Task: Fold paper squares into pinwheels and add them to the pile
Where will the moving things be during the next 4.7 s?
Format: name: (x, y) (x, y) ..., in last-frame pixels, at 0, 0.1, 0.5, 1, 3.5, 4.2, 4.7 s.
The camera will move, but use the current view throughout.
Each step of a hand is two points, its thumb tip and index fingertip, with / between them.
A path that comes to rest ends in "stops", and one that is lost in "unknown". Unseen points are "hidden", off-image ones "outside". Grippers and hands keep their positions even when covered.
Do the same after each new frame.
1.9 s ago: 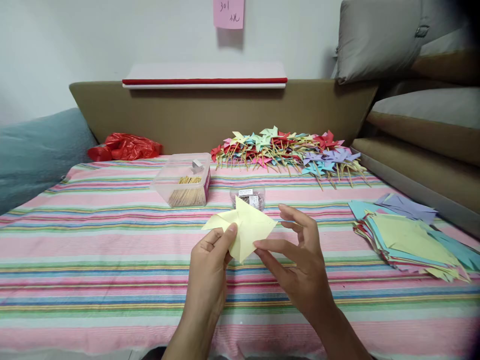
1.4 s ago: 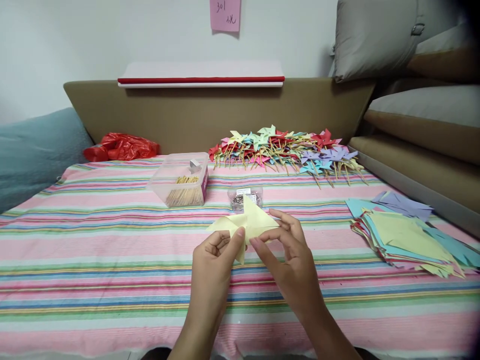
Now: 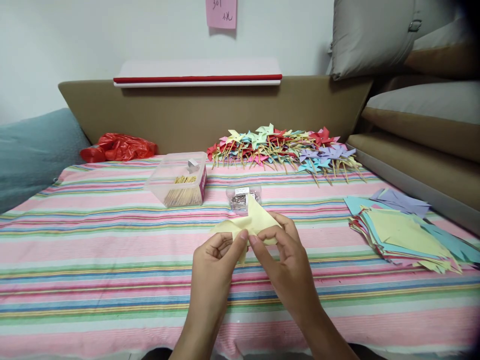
yellow paper pinwheel: (248, 227) (248, 227) (247, 226) (255, 238) (268, 219) (240, 230) (230, 233)
left hand: (249, 233)/(248, 244) (248, 232)/(248, 244) (245, 230)/(243, 244) (253, 239)/(251, 252) (235, 246)/(230, 236) (238, 232)/(241, 226) (227, 229)/(231, 237)
right hand: (254, 238)/(256, 247) (253, 238)/(255, 247) (254, 238)/(251, 247) (263, 238)/(252, 231) (273, 219)/(264, 214) (249, 231)/(247, 225) (251, 250)/(241, 250)

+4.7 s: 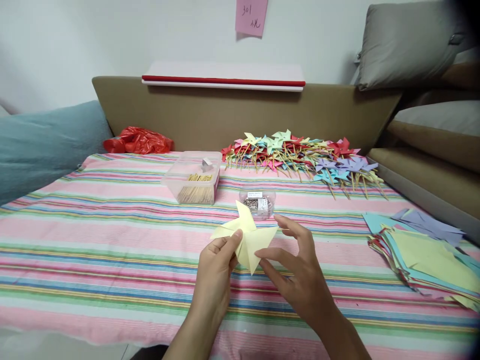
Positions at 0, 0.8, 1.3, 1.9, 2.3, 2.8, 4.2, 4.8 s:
yellow paper pinwheel: (247, 236) (258, 237) (260, 237) (265, 241) (264, 243) (245, 238) (180, 228) (194, 225)
left hand: (245, 232)/(247, 240) (260, 239)/(262, 244) (263, 240)/(261, 251) (268, 245)/(252, 271) (266, 249)/(263, 258) (242, 236)/(239, 250) (179, 225)/(184, 233) (194, 223)/(197, 230)
right hand: (267, 256)/(257, 255) (268, 246)/(268, 251) (268, 243)/(271, 251) (270, 246)/(265, 250) (267, 248)/(261, 248) (273, 239)/(264, 241) (247, 208)/(249, 203) (299, 241)/(301, 249)

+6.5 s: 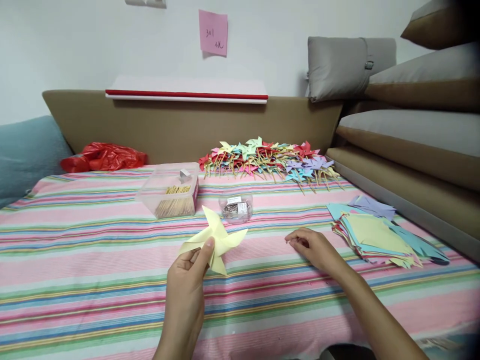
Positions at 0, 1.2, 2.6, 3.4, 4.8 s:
yellow paper pinwheel: (215, 240) (223, 240) (254, 250) (259, 247) (265, 250)
small metal thumbtack: (287, 242) hidden (258, 259) (263, 257) hidden
left hand: (215, 241)/(214, 244) (226, 242)/(218, 256) (256, 254)/(256, 251) (259, 256)/(258, 245) (264, 260)/(260, 256)
right hand: (291, 240)/(287, 243) (293, 240)/(292, 244) (265, 258)/(260, 261) (269, 258)/(266, 261) (270, 256)/(266, 252)

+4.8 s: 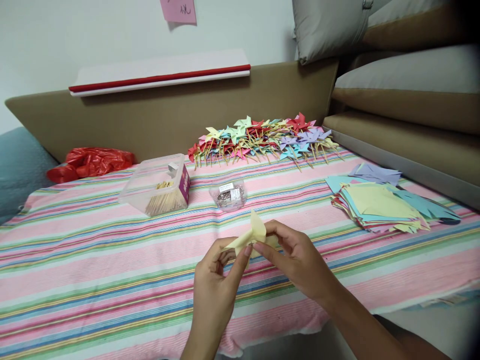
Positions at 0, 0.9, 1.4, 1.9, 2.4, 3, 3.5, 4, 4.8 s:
yellow paper pinwheel: (251, 237) (252, 241) (251, 250) (253, 278) (252, 279) (251, 282) (251, 281) (250, 276) (240, 271)
left hand: (251, 248)/(248, 243) (248, 252)/(248, 249) (240, 260)/(248, 251) (237, 288)/(253, 274) (237, 285)/(252, 276) (243, 292)/(251, 279) (235, 279)/(250, 275) (234, 277)/(252, 268) (230, 269)/(240, 262)
right hand: (256, 243)/(253, 239) (255, 243)/(251, 243) (257, 246)/(255, 247) (264, 265)/(256, 267) (266, 268)/(255, 267) (262, 272)/(254, 270) (264, 270)/(256, 273) (265, 269)/(253, 271) (251, 262)/(244, 265)

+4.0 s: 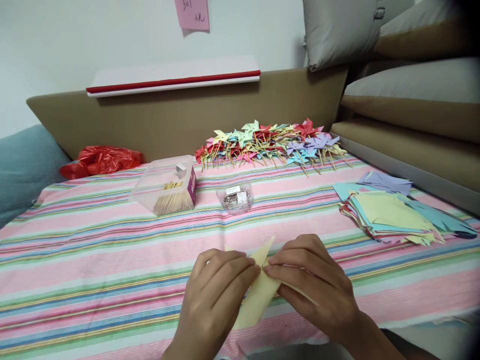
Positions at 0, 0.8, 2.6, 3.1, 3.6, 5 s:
yellow paper pinwheel: (262, 280) (250, 275) hidden hidden hidden (254, 221)
wooden stick: hidden hidden (139, 150) (222, 210) (233, 208) (245, 214)
left hand: (246, 280)/(264, 272) (240, 272)/(251, 265) (147, 155)/(154, 164) (221, 209)/(229, 220) (233, 213)/(234, 221) (239, 221)/(241, 225)
right hand: (276, 274)/(266, 275) (261, 266)/(255, 269) unknown

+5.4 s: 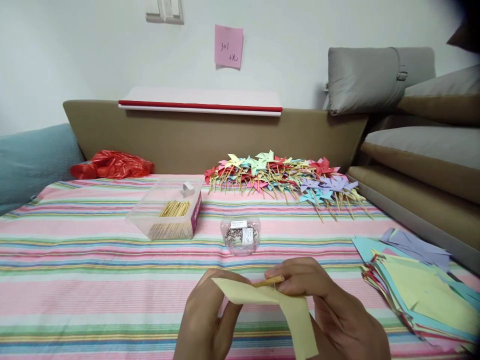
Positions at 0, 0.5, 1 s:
yellow paper pinwheel: (275, 298) (268, 288) (273, 280)
right hand: (286, 305)/(285, 297) (279, 292)/(283, 289) (278, 284)/(277, 273)

